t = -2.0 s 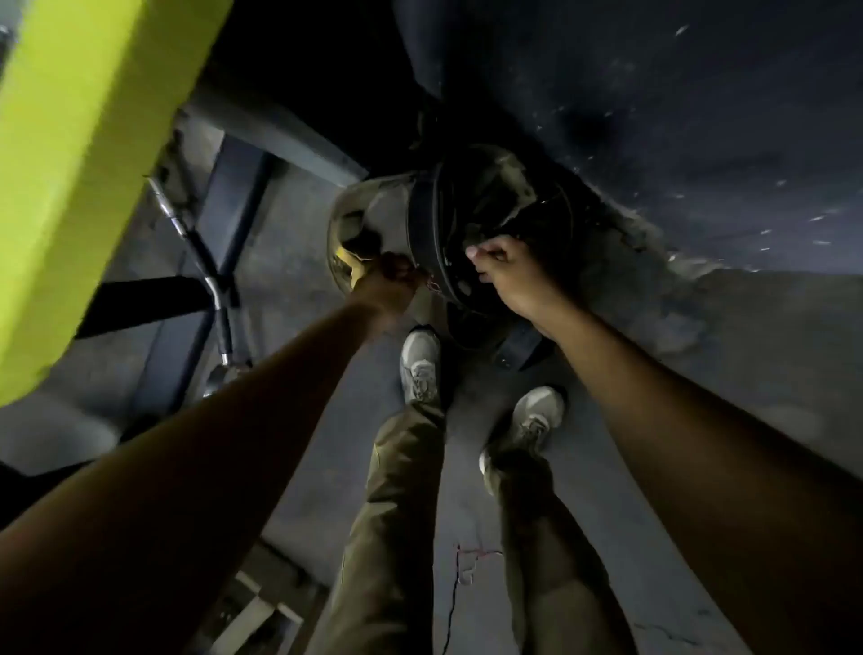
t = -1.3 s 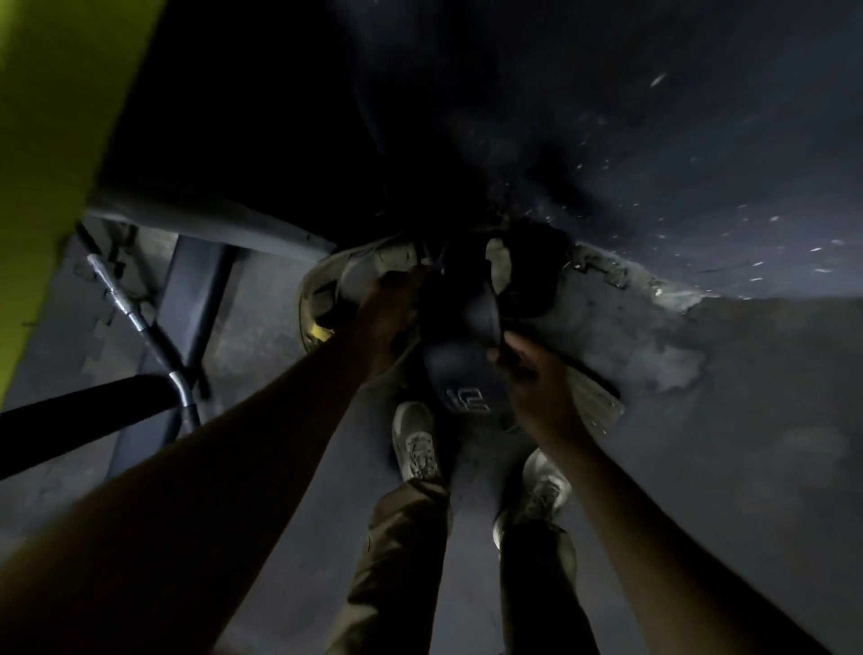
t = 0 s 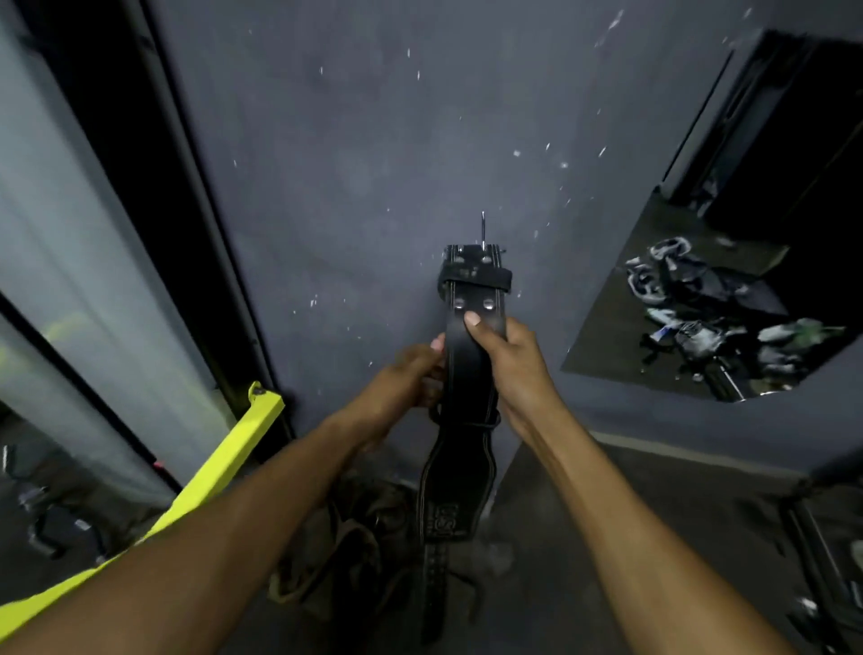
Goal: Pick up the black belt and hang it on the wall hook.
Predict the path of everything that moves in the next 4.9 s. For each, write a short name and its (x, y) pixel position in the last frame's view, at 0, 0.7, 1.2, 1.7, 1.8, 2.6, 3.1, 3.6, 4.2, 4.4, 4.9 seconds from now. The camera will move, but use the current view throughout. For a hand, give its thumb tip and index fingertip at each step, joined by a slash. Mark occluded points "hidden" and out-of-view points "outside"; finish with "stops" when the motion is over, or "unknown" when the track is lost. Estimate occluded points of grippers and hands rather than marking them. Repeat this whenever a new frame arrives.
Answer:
black USI leather belt: (458, 452) (421, 360) (410, 341) (460, 322) (466, 310) (474, 342) (478, 344) (472, 275) (489, 298) (492, 300) (478, 147)
left hand: (445, 339)/(457, 367) (499, 33)/(523, 18) (510, 62)/(526, 42) (500, 247)/(514, 255) (505, 283)/(516, 262) (502, 22)/(528, 31) outside outside outside outside outside
right hand: (468, 320)/(455, 328) (527, 39)/(527, 71) outside outside outside outside (524, 34)/(512, 78) (464, 167)/(464, 169) (518, 194)/(515, 170) outside outside

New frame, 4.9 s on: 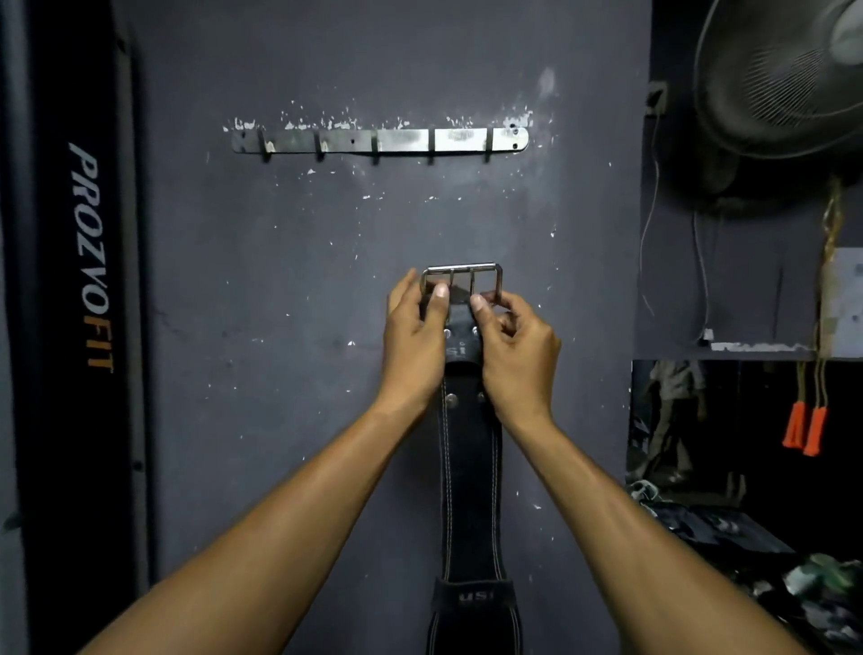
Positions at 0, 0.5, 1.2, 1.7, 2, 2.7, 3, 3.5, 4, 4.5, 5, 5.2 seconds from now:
black USI leather belt: (473, 567) (491, 429) (517, 390) (489, 408) (493, 419) (499, 433) (501, 434) (496, 429) (474, 449) outside stops
left hand: (437, 291)/(442, 286) (464, 172)/(464, 214) (477, 148)/(478, 183) (481, 223)/(484, 263) (487, 293)/(503, 318) (476, 386)/(491, 387) (476, 454)/(490, 452) (488, 643)/(492, 616) outside outside outside outside
right hand: (478, 297)/(477, 301) (487, 180)/(510, 225) (505, 156)/(523, 184) (494, 231)/(489, 248) (497, 289)/(493, 326) (502, 388)/(497, 382) (497, 457)/(490, 450) (490, 610)/(494, 574) outside outside outside outside

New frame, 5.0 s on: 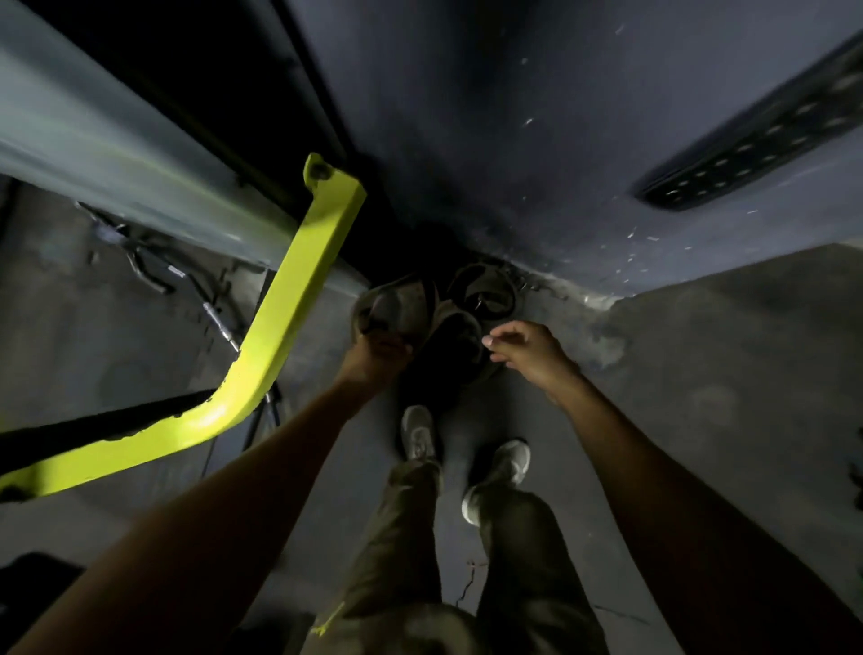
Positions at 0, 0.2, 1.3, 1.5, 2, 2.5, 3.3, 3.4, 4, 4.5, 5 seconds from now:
black belt with red logo: (391, 311) (391, 311) (404, 326) (423, 326) (498, 349) (693, 596) hidden hidden hidden hidden hidden
left hand: (405, 354)/(406, 351) (392, 343)/(388, 340) (418, 354)/(414, 342) (436, 350)/(433, 353) (483, 311)/(455, 324) outside unknown
right hand: (485, 343)/(490, 341) (446, 337)/(450, 334) (405, 303)/(410, 305) (434, 317)/(439, 311) (510, 352)/(508, 334) outside unknown

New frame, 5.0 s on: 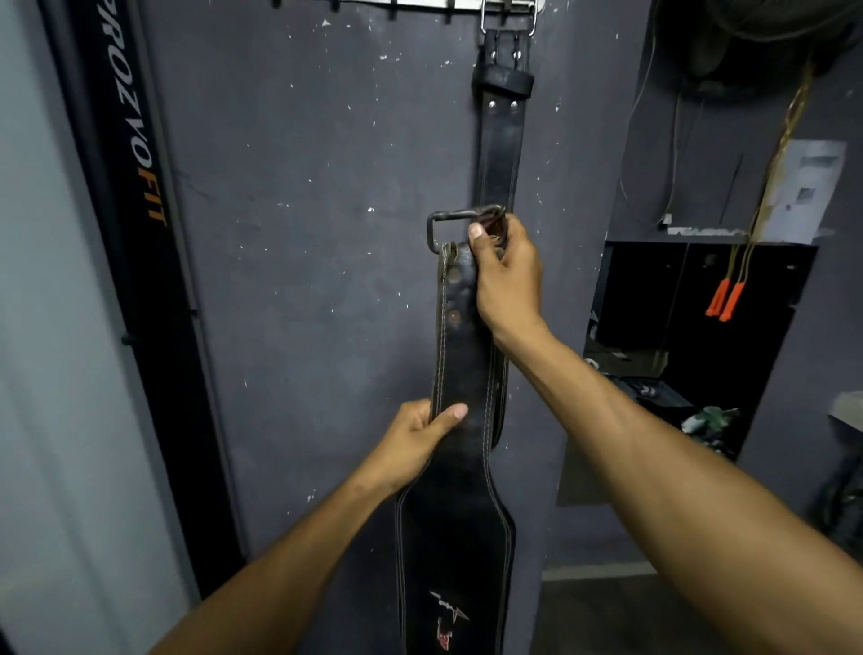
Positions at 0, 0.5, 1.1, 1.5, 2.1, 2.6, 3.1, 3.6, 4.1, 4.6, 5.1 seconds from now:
black belt with red logo: (456, 500) (488, 468) (475, 489) (452, 525) (436, 517) (425, 478) (433, 459) (440, 381) (427, 303) (422, 256) (458, 238)
left hand: (467, 412)/(467, 426) (470, 520)/(467, 503) (466, 385)/(471, 394) (444, 286)/(467, 316) (424, 240)/(449, 273) (402, 211)/(426, 247) (456, 209)/(461, 241) (435, 155)/(443, 181) (408, 87)/(415, 114) outside/(427, 22) (436, 28)/outside
right hand: (478, 223)/(475, 230) (520, 201)/(516, 203) (488, 239)/(487, 241) (463, 274)/(478, 275) (423, 442)/(417, 436) (434, 509)/(433, 478) (500, 284)/(494, 272) (476, 163)/(474, 142) (446, 126)/(465, 100) (451, 31)/(473, 3) (458, 12)/(466, 9)

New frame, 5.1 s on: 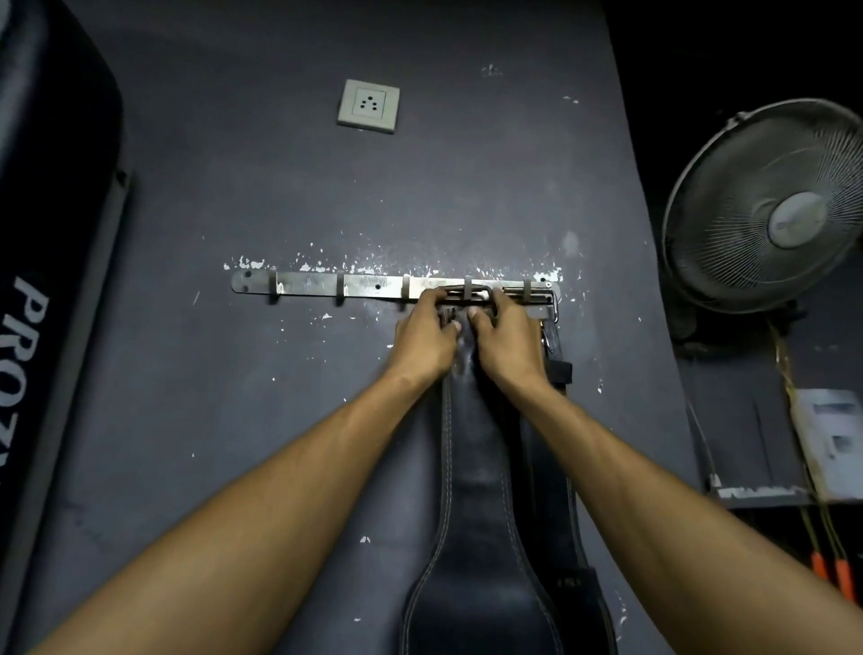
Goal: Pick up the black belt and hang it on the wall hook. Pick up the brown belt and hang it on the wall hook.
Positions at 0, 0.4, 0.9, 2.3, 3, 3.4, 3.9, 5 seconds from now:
black belt with red logo: (479, 540) (496, 577) (475, 649) outside outside outside stops
left hand: (452, 320)/(447, 297) (456, 376)/(451, 404) (462, 482)/(474, 498) outside unknown
right hand: (477, 307)/(482, 303) (482, 352)/(477, 380) (477, 465)/(481, 479) outside unknown

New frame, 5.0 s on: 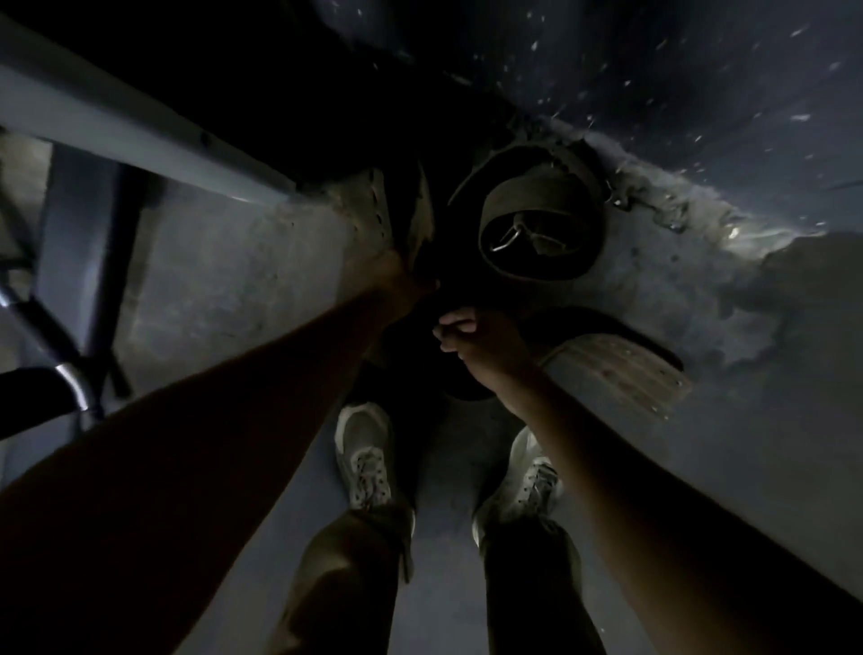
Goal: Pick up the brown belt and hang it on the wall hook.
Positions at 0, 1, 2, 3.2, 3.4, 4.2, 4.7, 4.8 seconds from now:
brown leather belt: (438, 324) (758, 625) hidden hidden hidden hidden hidden hidden

